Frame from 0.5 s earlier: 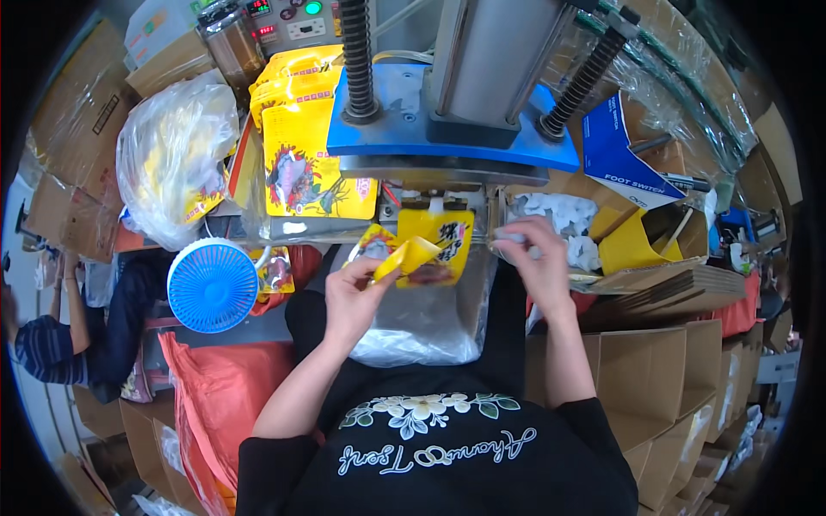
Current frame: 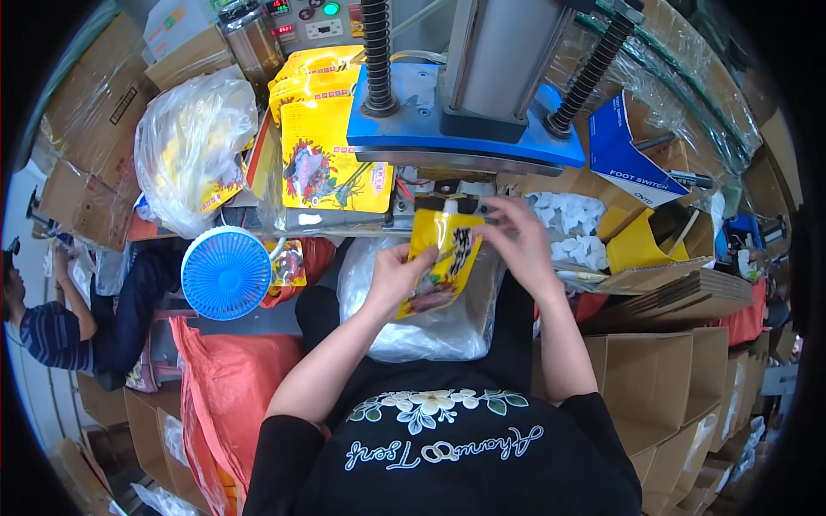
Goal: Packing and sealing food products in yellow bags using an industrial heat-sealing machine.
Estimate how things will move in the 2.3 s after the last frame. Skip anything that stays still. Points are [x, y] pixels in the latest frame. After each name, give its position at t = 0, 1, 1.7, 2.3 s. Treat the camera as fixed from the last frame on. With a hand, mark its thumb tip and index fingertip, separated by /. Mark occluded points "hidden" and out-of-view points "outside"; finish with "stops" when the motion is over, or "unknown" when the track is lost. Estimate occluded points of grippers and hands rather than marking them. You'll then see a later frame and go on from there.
yellow printed pouch: [440, 258] [446, 237] hidden hidden
yellow printed pouch: [334, 156] [389, 248] [443, 246] [444, 246]
yellow printed pouch: hidden [327, 159] [327, 159] [378, 233]
white plastic spout: [450, 208] [441, 192] hidden hidden
white plastic spout: hidden hidden [526, 248] [505, 231]
left hand: [436, 253]/[437, 259] [382, 277]/[389, 261] [433, 217]/[438, 224] [367, 252]/[368, 245]
right hand: [483, 231]/[487, 208] [474, 258]/[470, 243] [525, 252]/[531, 238] [504, 242]/[506, 227]

